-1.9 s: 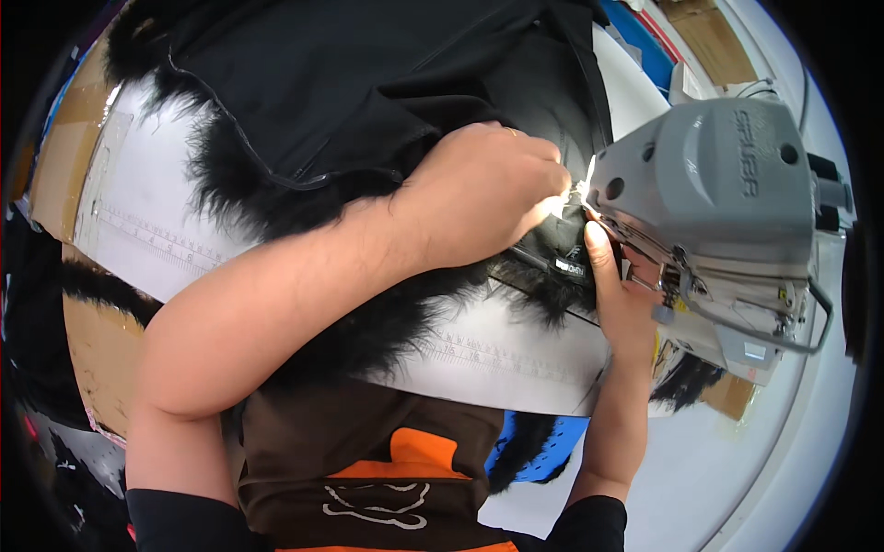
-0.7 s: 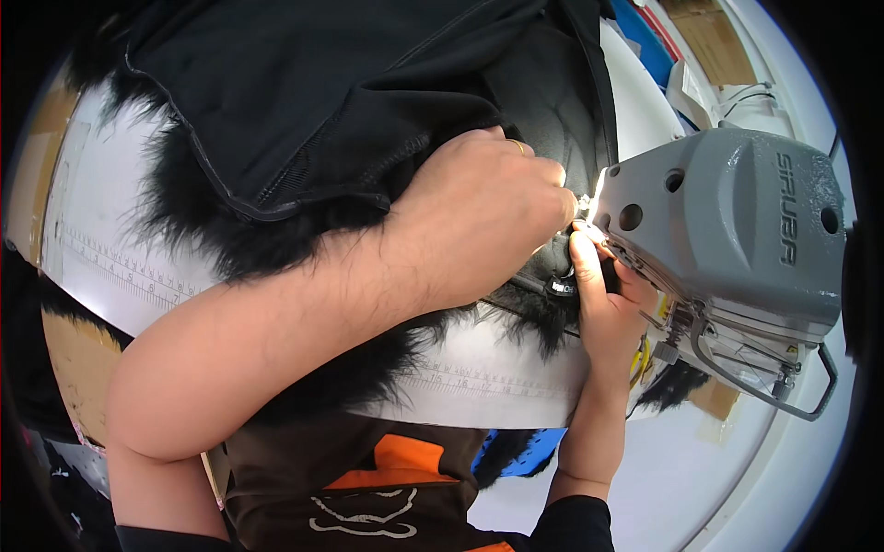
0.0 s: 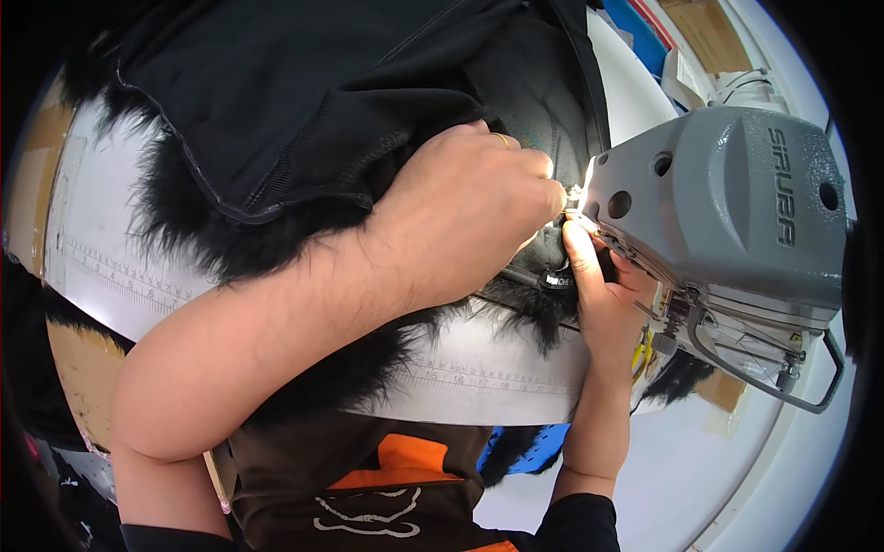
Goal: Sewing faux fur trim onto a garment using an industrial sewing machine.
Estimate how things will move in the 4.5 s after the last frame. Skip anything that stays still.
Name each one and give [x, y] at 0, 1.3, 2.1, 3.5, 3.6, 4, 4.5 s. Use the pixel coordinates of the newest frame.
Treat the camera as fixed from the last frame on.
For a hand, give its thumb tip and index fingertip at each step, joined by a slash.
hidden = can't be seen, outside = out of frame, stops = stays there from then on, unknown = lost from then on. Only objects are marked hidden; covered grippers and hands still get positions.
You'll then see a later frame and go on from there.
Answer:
black garment with faux fur trim: [352, 117] [354, 114] [385, 86] [378, 73] [371, 60] [382, 52] [383, 91]
left hand: [506, 215]/[515, 217] [514, 216]/[520, 214] [506, 244]/[526, 242] [425, 262]/[497, 237] [423, 251]/[489, 230] [453, 249]/[501, 227] [442, 265]/[483, 236]
right hand: [569, 232]/[575, 217] [560, 223]/[567, 203] [543, 286]/[550, 270] [522, 278]/[528, 255] [526, 275]/[534, 254] [530, 279]/[526, 244] [555, 291]/[537, 250]

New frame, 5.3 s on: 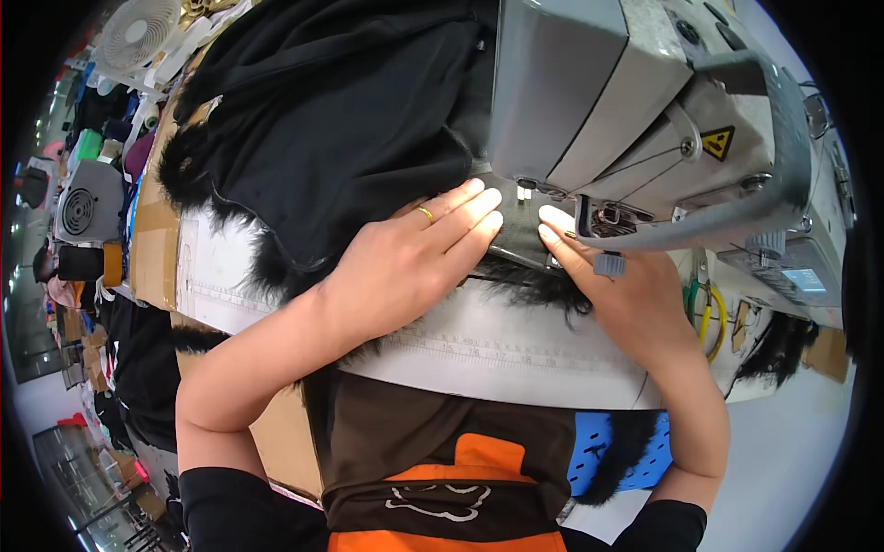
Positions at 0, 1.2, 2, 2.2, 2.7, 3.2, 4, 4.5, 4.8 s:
left hand: [455, 257]/[478, 230] [472, 234]/[500, 211] [472, 227]/[480, 215] [472, 226]/[477, 218] [481, 228]/[486, 219] [461, 236]/[491, 204] [452, 228]/[473, 206] [462, 240]/[492, 212] [464, 237]/[491, 207]
right hand: [594, 274]/[549, 248] [631, 264]/[610, 237] [630, 258]/[609, 236] [629, 255]/[607, 233] [628, 256]/[615, 238] [598, 257]/[550, 215] [579, 252]/[537, 211] [604, 263]/[561, 219] [605, 263]/[554, 216]

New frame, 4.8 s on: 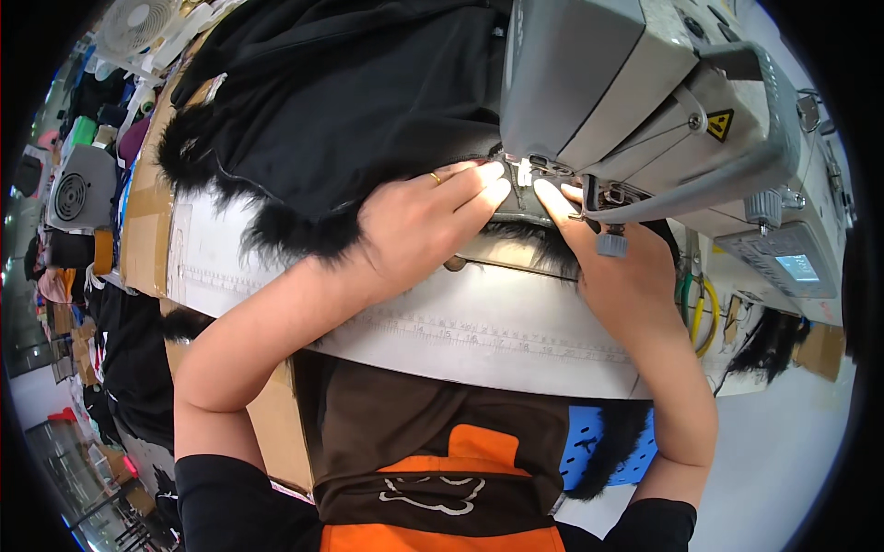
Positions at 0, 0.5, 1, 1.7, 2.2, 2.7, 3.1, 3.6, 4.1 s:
left hand: [460, 223]/[488, 194] [468, 231]/[487, 207] [457, 220]/[485, 186] [455, 232]/[482, 203] [465, 222]/[493, 199] [465, 226]/[491, 198] [464, 225]/[474, 208] stops
right hand: [600, 254]/[549, 205] [606, 257]/[552, 210] [601, 256]/[549, 209] [605, 251]/[548, 209] [602, 245]/[589, 223] [603, 240]/[593, 225] [607, 241]/[594, 228] stops

